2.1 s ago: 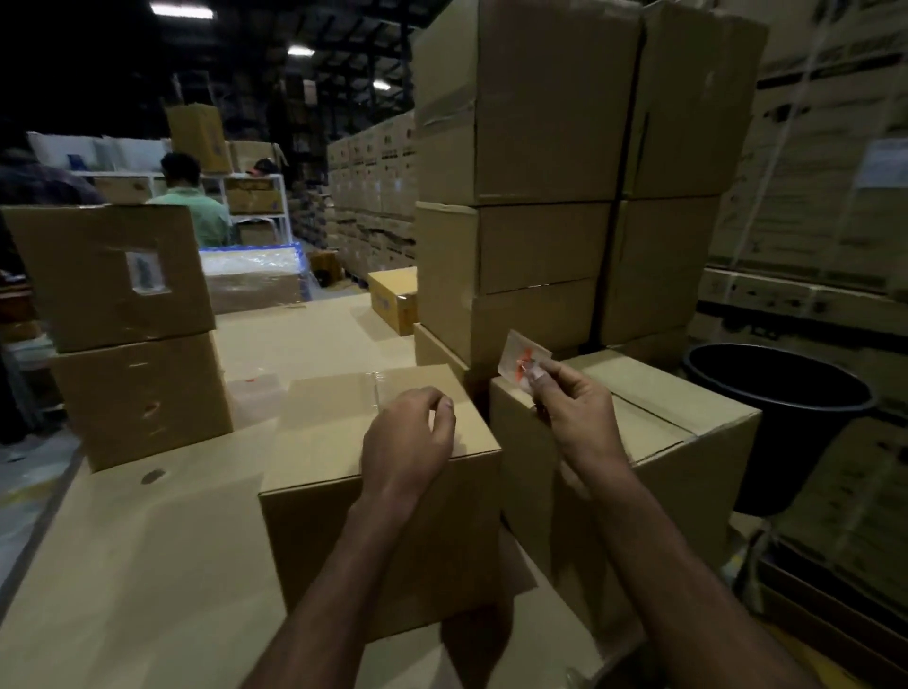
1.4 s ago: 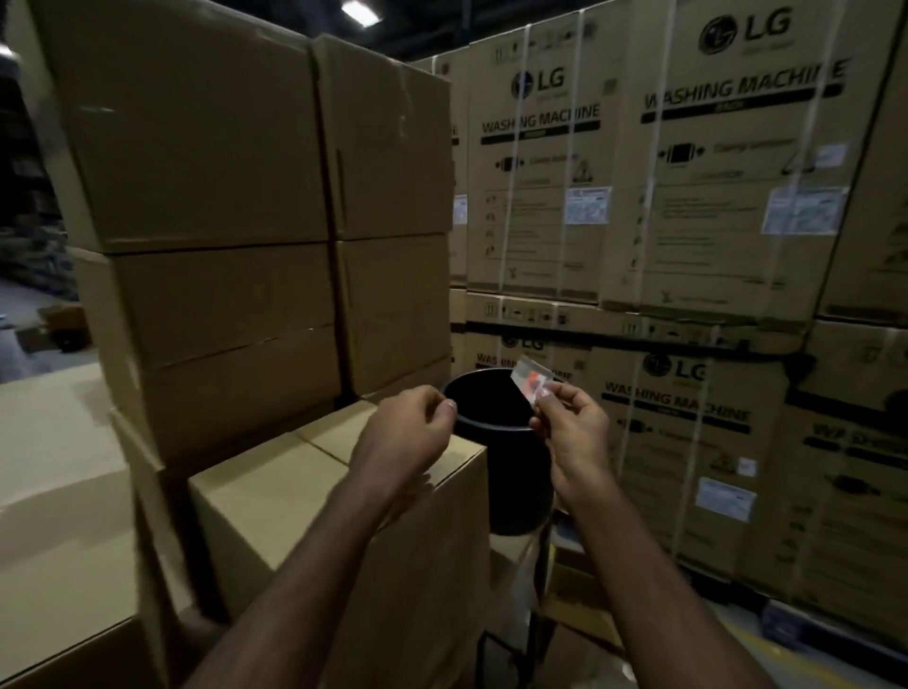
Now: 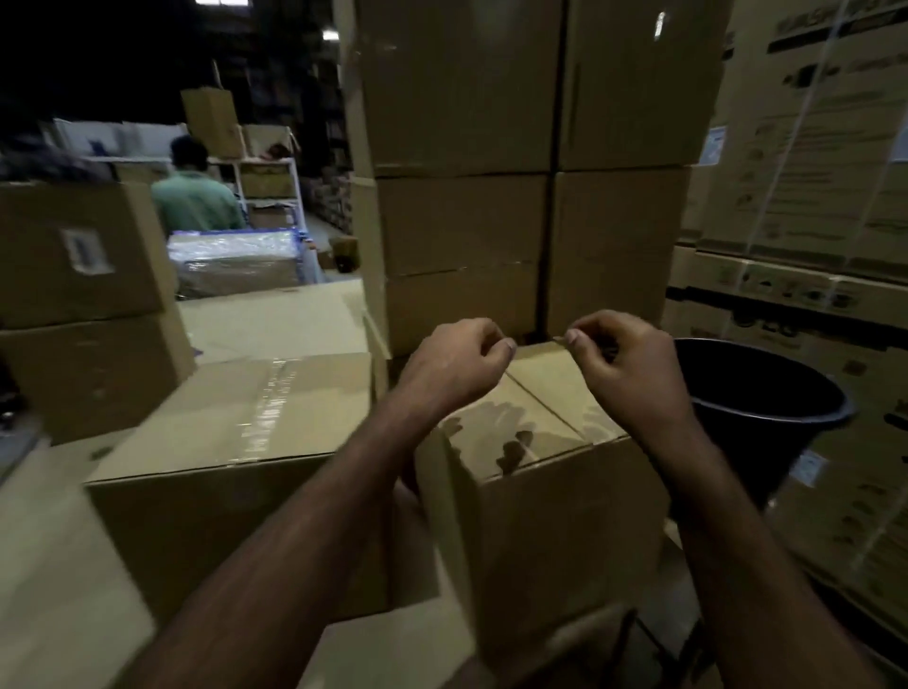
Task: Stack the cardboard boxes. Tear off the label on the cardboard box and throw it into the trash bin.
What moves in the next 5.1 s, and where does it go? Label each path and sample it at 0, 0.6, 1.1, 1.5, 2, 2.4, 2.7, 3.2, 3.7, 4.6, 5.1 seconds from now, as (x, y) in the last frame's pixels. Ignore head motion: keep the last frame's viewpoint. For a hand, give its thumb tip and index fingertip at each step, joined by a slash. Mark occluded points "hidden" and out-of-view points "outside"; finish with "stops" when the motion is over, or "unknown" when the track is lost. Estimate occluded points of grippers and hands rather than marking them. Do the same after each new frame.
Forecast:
brown cardboard box: (241, 476) (220, 494) (238, 503) (149, 473) (240, 324) (526, 338) (533, 343) (542, 325) (544, 322) (522, 312) (522, 312)
left hand: (513, 335)/(506, 344) (177, 428)/(174, 412) (143, 514)/(131, 487) outside outside (380, 314)/(322, 223) (428, 381)/(368, 315) (450, 407)/(408, 313) (462, 421)/(410, 328) (142, 420)/(176, 406) outside/(1, 325)
right hand: (572, 331)/(566, 331) (337, 433)/(379, 413) (316, 512)/(367, 477) (257, 492)/(310, 433) (382, 310)/(484, 216) (665, 286)/(728, 254) (634, 389)/(732, 323) (554, 436)/(612, 343) (552, 469)/(610, 356) (200, 444)/(223, 397) (101, 305)/(113, 292)

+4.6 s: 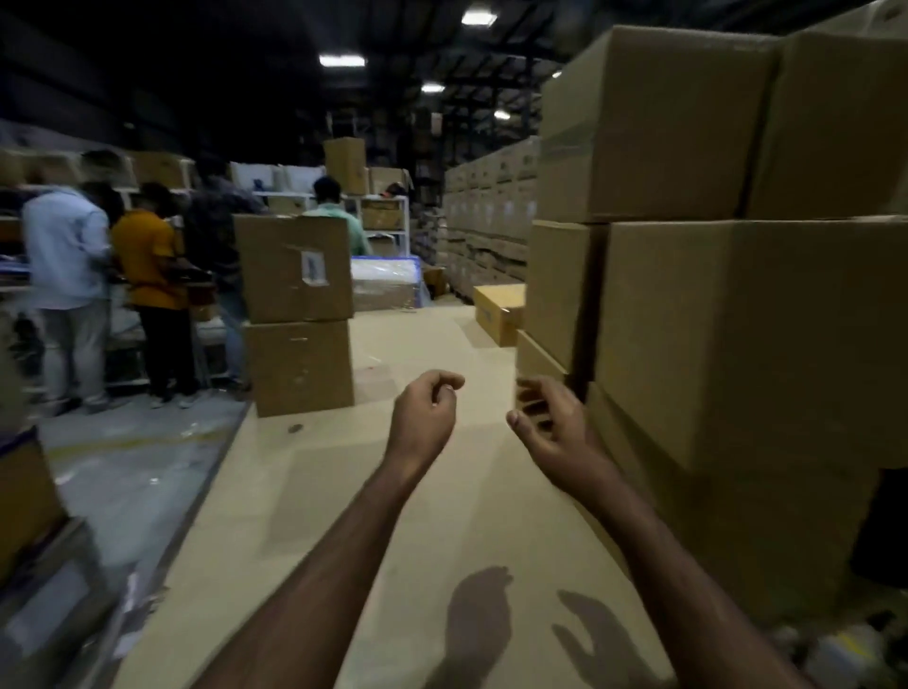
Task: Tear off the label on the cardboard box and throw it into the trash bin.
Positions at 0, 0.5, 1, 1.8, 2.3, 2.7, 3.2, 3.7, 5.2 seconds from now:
brown cardboard box: (294, 269) (294, 269) (294, 269) (329, 245) (399, 325) (439, 422) (476, 462) (485, 463) (484, 474)
white barcode label: (314, 269) (314, 269) (314, 269) (350, 248) (426, 333) (473, 419) (511, 433) (520, 431) (523, 448)
left hand: (443, 392)/(462, 385) (273, 321)/(281, 318) (259, 288)/(238, 287) (284, 268)/(268, 254) (343, 361)/(310, 338) (363, 472)/(338, 437) (402, 472)/(360, 446) (427, 465)/(390, 421) (496, 356)/(489, 354)
right hand: (508, 411)/(515, 380) (354, 308)/(358, 299) (332, 284)/(360, 267) (358, 265)/(375, 247) (447, 357)/(472, 331) (520, 463)/(549, 426) (576, 477)/(581, 452) (580, 477)/(598, 449) (545, 406)/(547, 395)

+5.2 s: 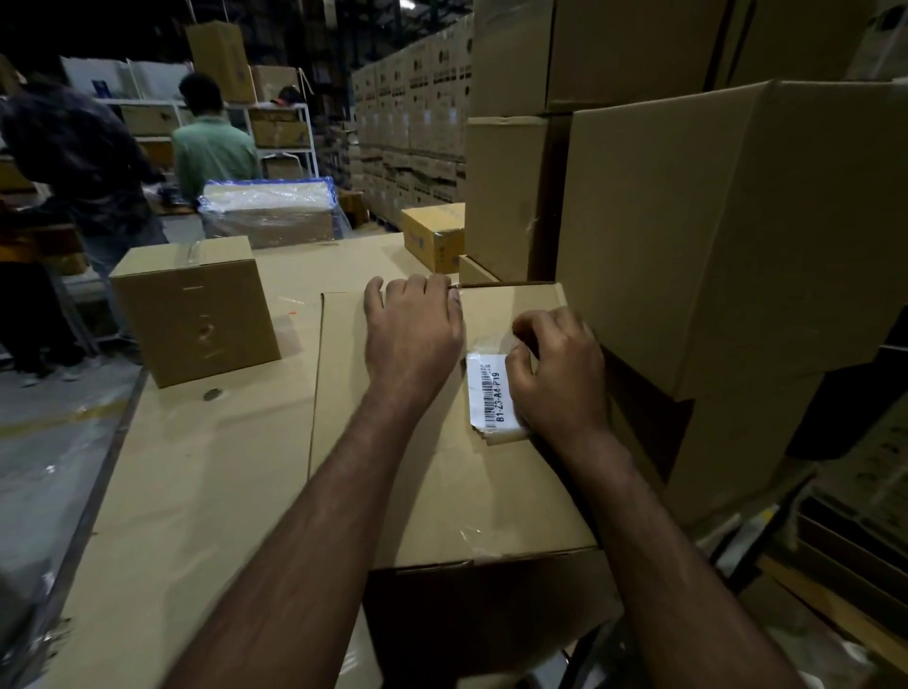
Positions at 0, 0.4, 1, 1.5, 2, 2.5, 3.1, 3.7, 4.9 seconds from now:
white barcode label: (492, 393) (494, 394) (496, 396) (497, 395) (496, 396) (494, 399) (524, 455) (558, 437) hidden
left hand: (451, 290)/(441, 288) (452, 291)/(439, 286) (453, 291)/(439, 285) (453, 293)/(438, 285) (450, 292)/(437, 287) (448, 289)/(437, 287) (450, 289)/(438, 290) (432, 304)/(425, 272) (472, 323)/(433, 278)
right hand: (517, 344)/(516, 330) (518, 343)/(520, 328) (517, 341)/(517, 321) (517, 342)/(520, 316) (514, 349)/(509, 349) (501, 379)/(505, 356) (540, 427)/(549, 387) (578, 400)/(563, 385) (522, 418)/(515, 369)

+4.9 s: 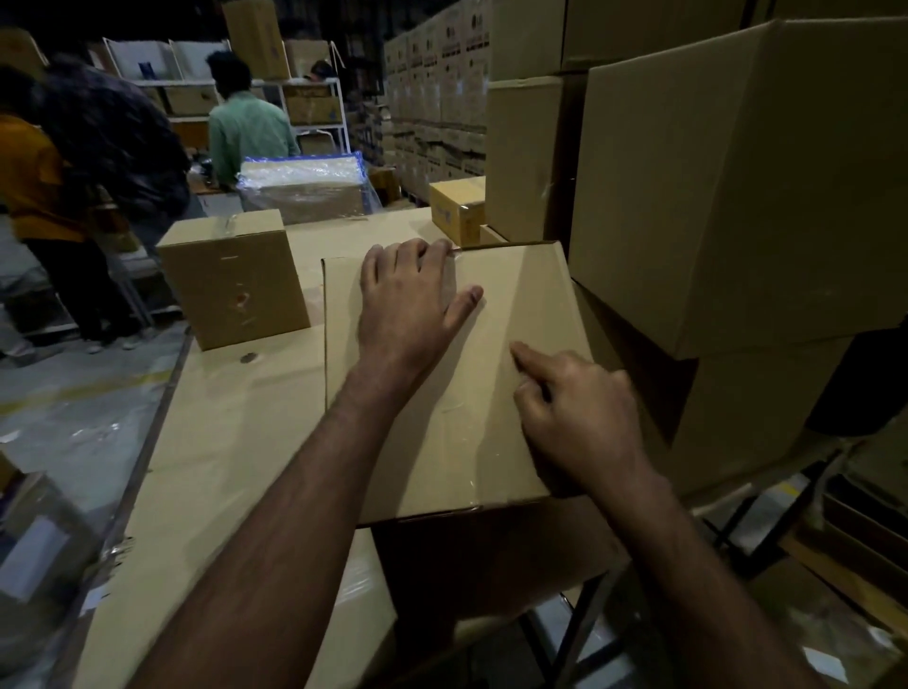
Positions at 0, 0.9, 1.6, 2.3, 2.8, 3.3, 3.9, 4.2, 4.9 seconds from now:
brown cardboard box: (457, 384) (456, 387) (455, 387) (456, 388) (461, 406) (470, 413) (447, 401) stops
white barcode label: hidden hidden hidden hidden hidden hidden (614, 518) (778, 510) outside
left hand: (477, 281)/(441, 239) (478, 283)/(442, 241) (476, 286)/(440, 243) (483, 310)/(447, 249) (487, 331)/(451, 271) (476, 424)/(454, 363) (554, 465)/(573, 437) (699, 462)/(721, 442) outside
right hand: (517, 368)/(515, 324) (503, 406)/(500, 353) (495, 385)/(496, 335) (520, 418)/(516, 354) (536, 439)/(539, 381) (534, 486)/(533, 442) (639, 490)/(635, 483) (826, 497)/(820, 487) outside

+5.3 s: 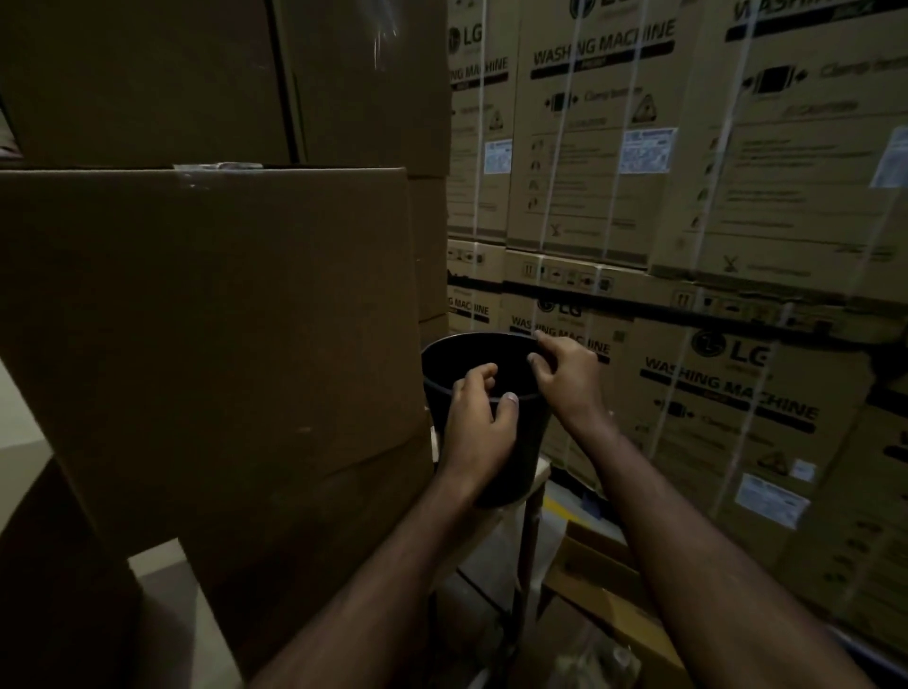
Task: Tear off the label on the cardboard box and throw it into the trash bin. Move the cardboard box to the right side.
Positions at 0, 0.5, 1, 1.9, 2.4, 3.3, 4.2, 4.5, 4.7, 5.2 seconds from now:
brown cardboard box: (54, 582) (54, 582) (54, 582) (58, 618) (68, 615) outside stops
left hand: (508, 389)/(493, 361) (463, 440)/(460, 399) outside outside outside outside outside outside outside outside
right hand: (535, 355)/(538, 330) (510, 411)/(508, 389) (49, 686)/(22, 670) outside outside/(8, 553) outside outside outside outside outside

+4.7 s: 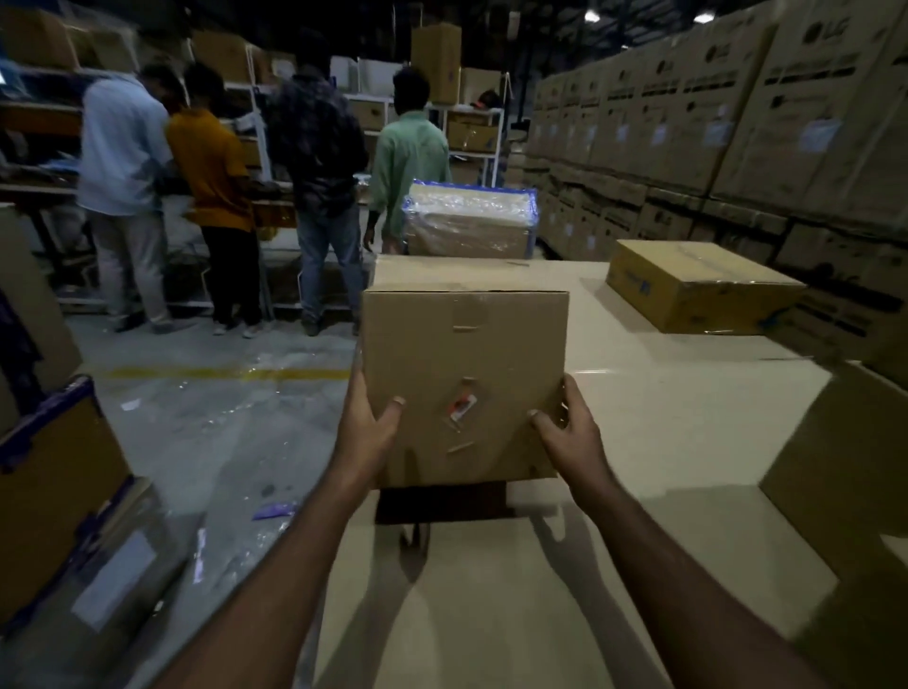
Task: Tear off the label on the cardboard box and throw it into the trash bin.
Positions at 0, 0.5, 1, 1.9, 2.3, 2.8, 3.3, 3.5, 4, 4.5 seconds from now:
brown cardboard box: (464, 378) (627, 585) hidden hidden hidden hidden outside outside outside outside
orange and white taped label: (463, 408) (595, 581) hidden outside outside outside hidden hidden outside outside
left hand: (398, 394)/(369, 357) (465, 562)/(425, 479) unknown
right hand: (532, 409)/(550, 372) (776, 624)/(834, 522) unknown

